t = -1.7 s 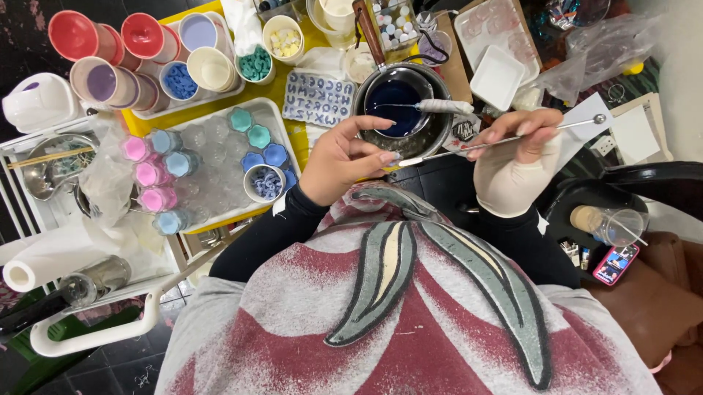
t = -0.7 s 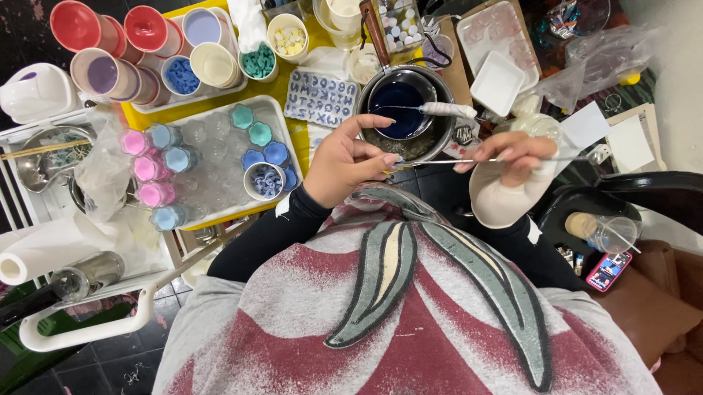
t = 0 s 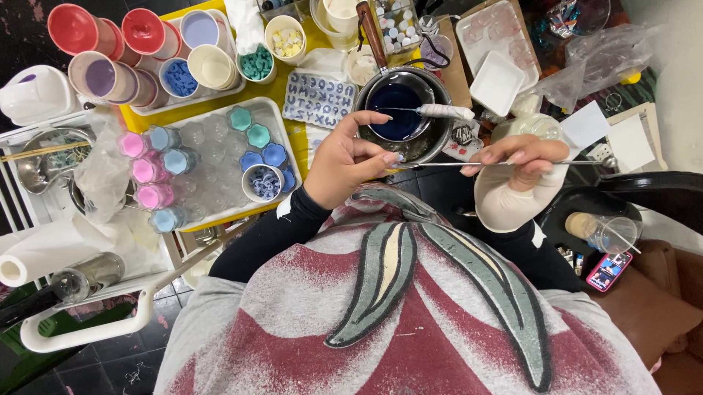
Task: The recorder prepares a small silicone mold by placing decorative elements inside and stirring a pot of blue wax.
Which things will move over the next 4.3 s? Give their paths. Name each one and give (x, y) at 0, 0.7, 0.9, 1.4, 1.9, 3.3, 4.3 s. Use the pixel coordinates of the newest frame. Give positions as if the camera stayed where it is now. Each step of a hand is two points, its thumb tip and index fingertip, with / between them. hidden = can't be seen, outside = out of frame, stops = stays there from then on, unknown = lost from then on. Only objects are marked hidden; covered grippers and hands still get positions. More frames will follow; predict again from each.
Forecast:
long metal stirring spoon with ball end: (501, 163) (502, 166) (497, 167) (503, 170) (495, 163) (489, 134) (444, 150)
left hand: (390, 158)/(382, 120) (386, 158)/(379, 120) (389, 158)/(384, 123) (387, 159)/(384, 125) (387, 162)/(384, 125) (277, 182)/(269, 167) (328, 170)/(305, 137)
right hand: (544, 169)/(518, 156) (543, 176)/(519, 159) (532, 175)/(511, 161) (542, 179)/(520, 162) (534, 166)/(510, 154) (524, 130)/(500, 125) (455, 160)/(450, 154)

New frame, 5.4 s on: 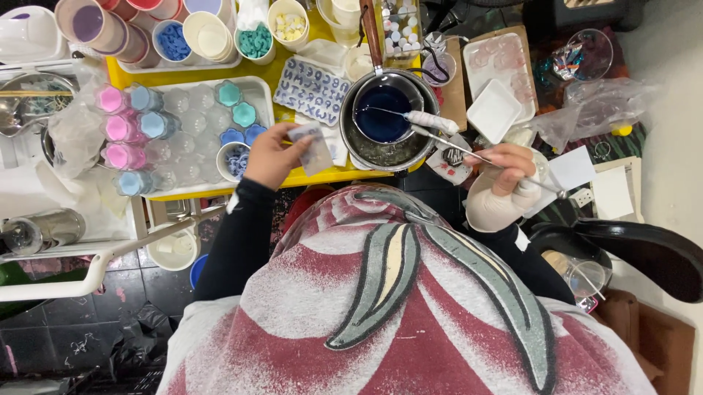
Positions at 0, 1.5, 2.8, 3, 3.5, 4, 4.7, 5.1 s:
long metal stirring spoon with ball end: (488, 161) (459, 116) (477, 111) (484, 110) (467, 116) (459, 118) (488, 112) (462, 94)
small translucent silicone mold: (311, 148) (411, 138) (427, 125) (429, 123) (420, 125) (414, 126) (401, 123) (384, 121)
left hand: (310, 142)/(308, 134) (381, 136)/(386, 112) (395, 118)/(399, 97) (393, 119)/(394, 95) (389, 124)/(387, 91) (388, 131)/(382, 89) (377, 125)/(365, 87) (360, 123)/(348, 88)
right hand: (516, 176)/(496, 160) (399, 166)/(404, 136) (416, 146)/(428, 124) (416, 149)/(428, 125) (416, 148)/(418, 130) (412, 146)/(415, 134) (437, 135)/(444, 115) (422, 127)/(429, 125)

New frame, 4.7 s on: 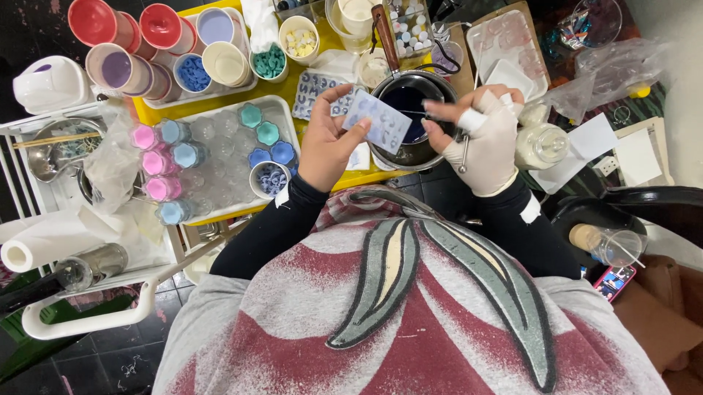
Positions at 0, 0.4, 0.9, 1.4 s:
long metal stirring spoon with ball end: (472, 97) (448, 81) (446, 77) (441, 75)
left hand: (366, 125)/(351, 89) (350, 125)/(334, 92) stops
right hand: (425, 126)/(429, 106) (412, 120)/(419, 117) (413, 125)/(421, 118) (422, 122)/(417, 119)

